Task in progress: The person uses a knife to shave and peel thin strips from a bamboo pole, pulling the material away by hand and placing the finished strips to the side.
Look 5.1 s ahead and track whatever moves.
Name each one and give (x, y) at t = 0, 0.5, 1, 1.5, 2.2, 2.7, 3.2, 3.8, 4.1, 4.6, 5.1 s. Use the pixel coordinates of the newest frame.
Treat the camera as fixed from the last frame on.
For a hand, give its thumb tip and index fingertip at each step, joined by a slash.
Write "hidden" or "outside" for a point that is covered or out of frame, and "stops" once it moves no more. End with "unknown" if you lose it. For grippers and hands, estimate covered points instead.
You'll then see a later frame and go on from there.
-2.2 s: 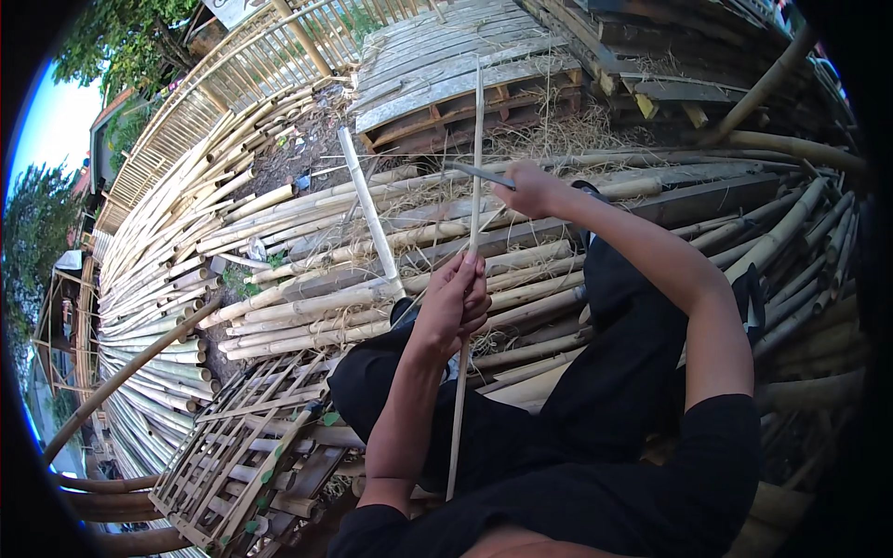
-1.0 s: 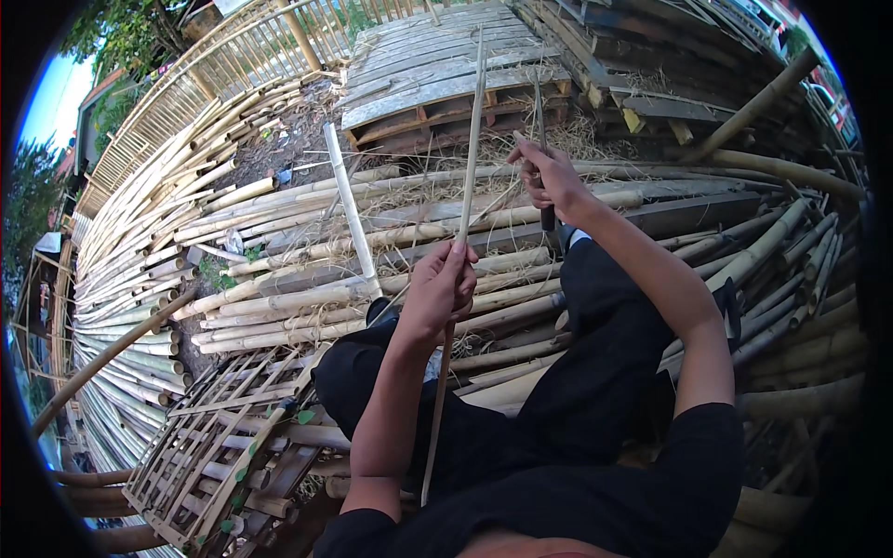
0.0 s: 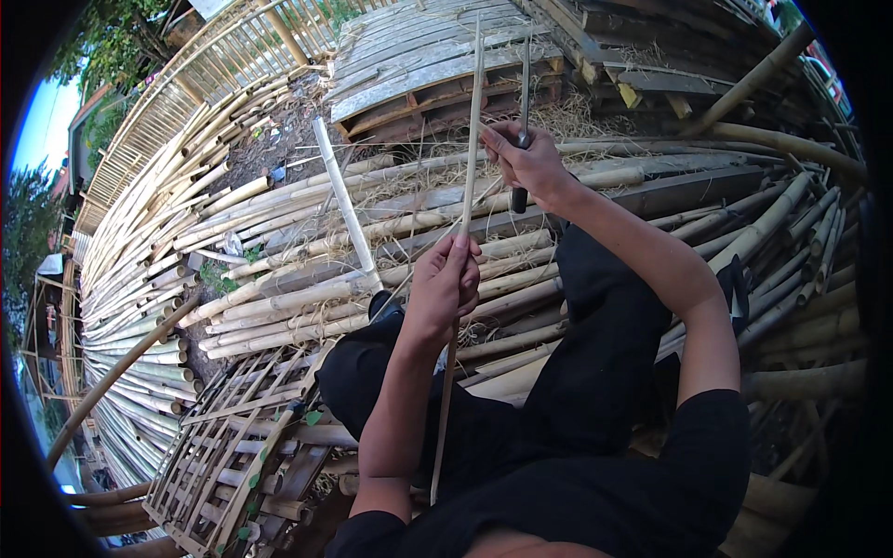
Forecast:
long thin bamboo strip: (465, 227) (439, 218) (348, 224) (89, 75) (325, 317) (412, 309) (455, 290) (361, 312) (366, 300) (369, 268) (415, 275)
knife with black handle: (523, 128) (507, 146) (513, 165) (513, 174) (501, 159) (510, 144) (498, 155) (492, 259) (459, 240) (375, 239) (428, 253)
left hand: (462, 237)/(478, 251) (440, 226)/(458, 234) (354, 107)/(378, 105) unknown
right hand: (488, 132)/(483, 139) (494, 181)/(497, 146) (497, 180)/(502, 184) (489, 188)/(494, 185) (457, 155)/(457, 169) (468, 146)/(466, 154) (458, 163)/(460, 175) (484, 264)/(494, 269) (455, 239)/(460, 265) (383, 247)/(407, 240) (437, 256)/(453, 240)

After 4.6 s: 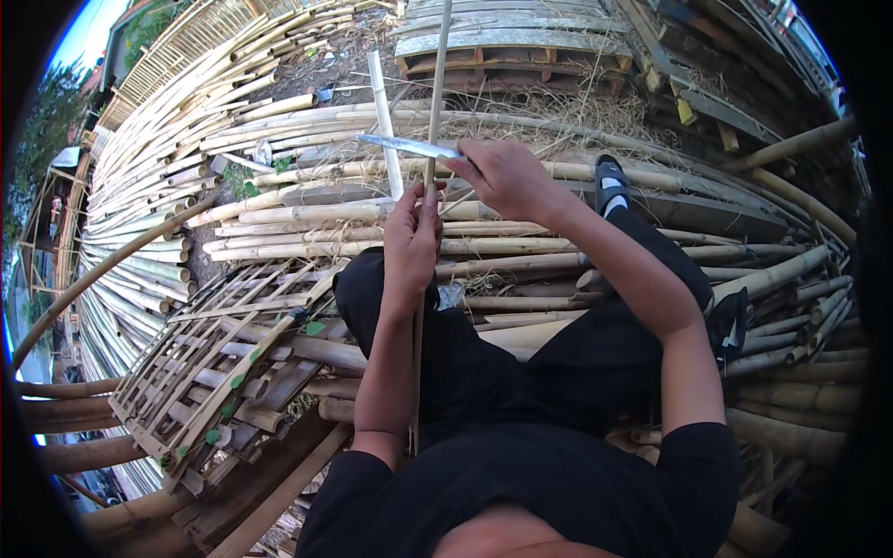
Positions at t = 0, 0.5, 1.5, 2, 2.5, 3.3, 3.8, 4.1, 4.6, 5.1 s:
long thin bamboo strip: (430, 179) (470, 199) (516, 198) (506, 164) (508, 176) (490, 167) (502, 182) (492, 198) (495, 199) (491, 205)
knife with black handle: (444, 153) (485, 183) (562, 113) (514, 160) (555, 96) (529, 118) (525, 162) (542, 100) (532, 138) (624, 82)
left hand: (435, 198)/(445, 194) (468, 209)/(470, 208) (520, 210)/(528, 210) (510, 173)/(518, 175) (510, 186)/(514, 192) (492, 176)/(496, 185) (504, 196)/(510, 208) (499, 211)/(504, 224) (496, 205)/(503, 220) (493, 211)/(495, 229)
right hand: (452, 161)/(471, 164) (494, 188)/(510, 179) (542, 108)/(549, 142) (531, 173)/(540, 173) (567, 106)/(577, 122) (541, 111)/(554, 119) (535, 172)/(552, 173) (548, 108)/(566, 116) (546, 144)/(555, 149) (619, 76)/(616, 103)

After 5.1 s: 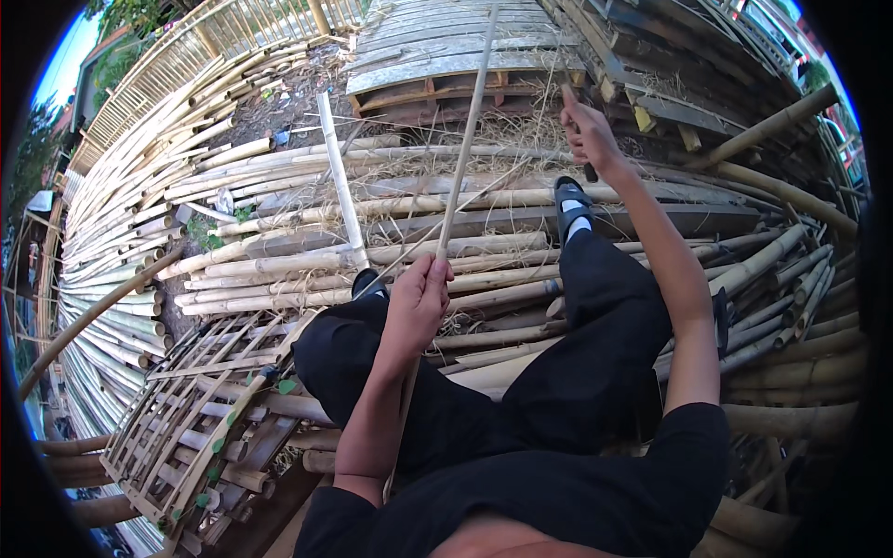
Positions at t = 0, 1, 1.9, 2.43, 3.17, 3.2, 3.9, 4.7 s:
long thin bamboo strip: (441, 254) (449, 297) (428, 286) (458, 284) (356, 82) (337, 72) (474, 56) (494, 147)
knife with black handle: (573, 100) (478, 214) (608, 65) (544, 99) (626, 126) (615, 129) (533, 154) (515, 189)
left hand: (443, 261)/(448, 278) (469, 234)/(483, 240) (446, 229)/(461, 223) (510, 187)/(521, 184) (562, 122)/(550, 110) (546, 122)/(534, 108) (516, 198)/(512, 204) (514, 222)/(521, 225)
right hand: (568, 94)/(567, 124) (494, 224)/(503, 221) (591, 77)/(591, 97) (552, 115)/(556, 94) (615, 113)/(609, 114) (599, 120)/(594, 123) (508, 164)/(506, 175) (509, 204)/(518, 218)

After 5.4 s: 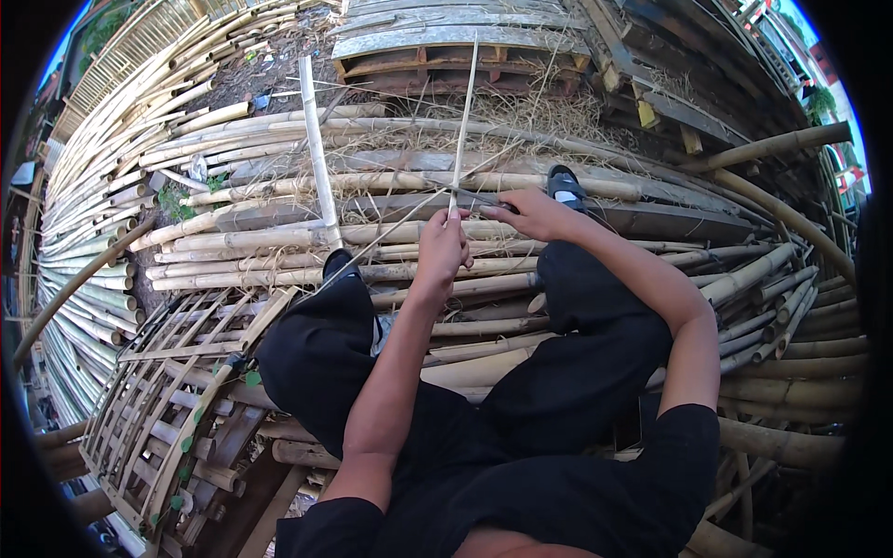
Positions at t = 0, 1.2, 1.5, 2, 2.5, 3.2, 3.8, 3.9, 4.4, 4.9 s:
long thin bamboo strip: (459, 153) (460, 160) (459, 158) (459, 159) (441, 163) (451, 151) (458, 122) (464, 119) (472, 94) (471, 111)
knife with black handle: (486, 202) (458, 218) (457, 217) (468, 183) (456, 206) (460, 199) (469, 177) (473, 171) (488, 133) (483, 150)
left hand: (456, 212)/(470, 217) (459, 222)/(464, 233) (455, 224)/(465, 230) (441, 224)/(453, 229) (439, 227)/(446, 236) (449, 213)/(452, 213) (454, 191)/(466, 197) (458, 190)/(471, 196) (458, 189)/(472, 198) (461, 200)/(472, 207)
right hand: (490, 210)/(505, 212) (474, 224)/(489, 233) (473, 222)/(487, 229) (476, 185)/(486, 190) (462, 208)/(477, 224) (457, 214)/(487, 213) (477, 182)/(488, 183) (483, 175)/(491, 175) (505, 131)/(515, 134) (501, 156)/(507, 156)

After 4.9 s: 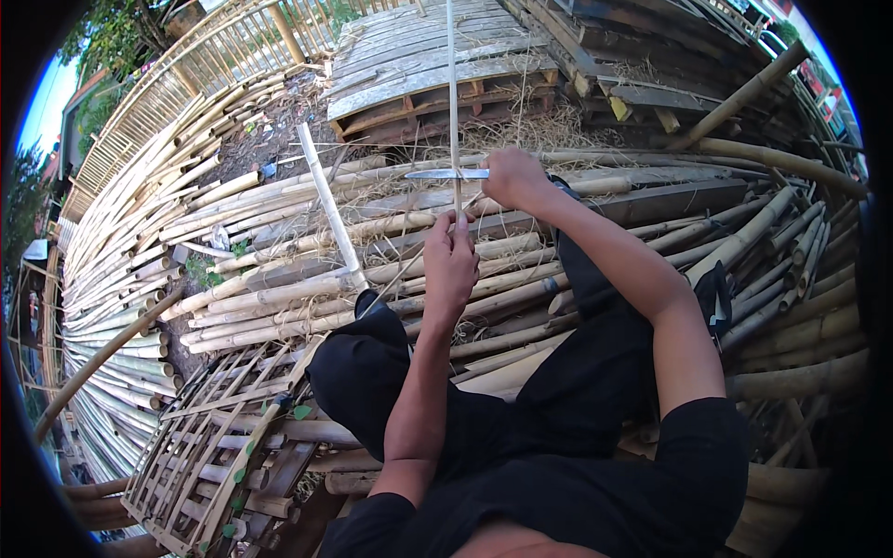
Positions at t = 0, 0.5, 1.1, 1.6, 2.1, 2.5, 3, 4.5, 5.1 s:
long thin bamboo strip: (455, 142) (470, 142) (451, 143) (463, 168) (460, 179) (454, 193) (442, 192) (461, 187) (462, 169)
knife with black handle: (474, 174) (484, 165) (473, 177) (489, 161) (482, 164) (472, 185) (467, 161) (556, 60) (471, 188)
left hand: (462, 217)/(473, 222) (475, 214)/(484, 218) (464, 218)/(474, 222) (468, 212)/(479, 213) (463, 198)/(477, 193) (457, 202)/(471, 205) (449, 207)/(459, 215) (461, 224)/(469, 235) (458, 215)/(470, 222)
right hand: (490, 176)/(496, 175) (500, 159)/(502, 157) (474, 193)/(499, 195) (495, 173)/(511, 181) (498, 180)/(508, 170) (491, 194)/(505, 187) (479, 174)/(496, 175) (560, 73)/(567, 86) (487, 194)/(498, 187)

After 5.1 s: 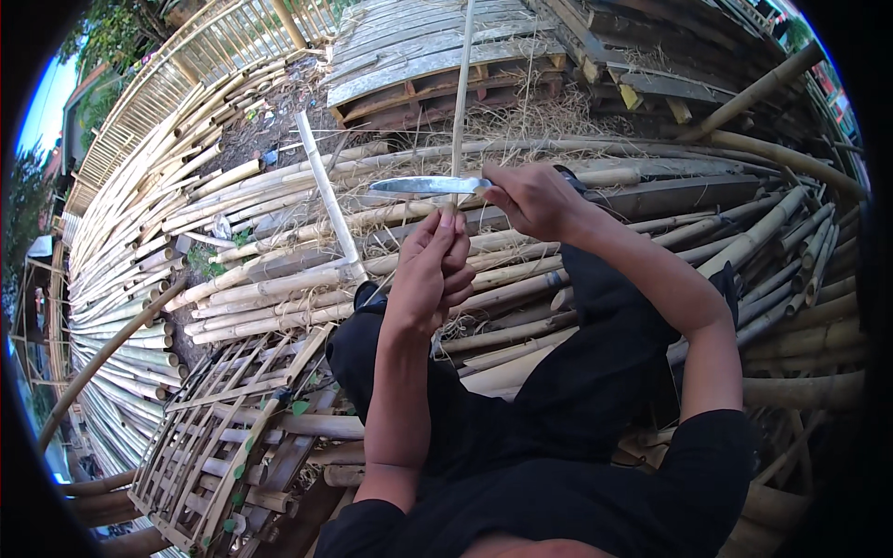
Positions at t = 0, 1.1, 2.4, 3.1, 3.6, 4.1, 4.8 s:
long thin bamboo strip: (456, 167) (437, 189) (521, 159) (479, 176) (459, 178) (436, 151) outside
knife with black handle: (467, 186) (475, 119) (561, 101) (489, 150) (627, 31) (395, 268) (385, 300)
left hand: (451, 217)/(464, 225) (437, 235)/(445, 247) (470, 269)/(481, 280) (453, 251)/(477, 261) (434, 263)/(451, 277) (475, 298)/(463, 269) (424, 237)/(434, 224)
right hand: (484, 192)/(497, 184) (491, 129)/(502, 130) (539, 94)/(526, 111) (511, 159)/(515, 147) (627, 44)/(611, 68) (409, 315)/(420, 255) (501, 27)/outside

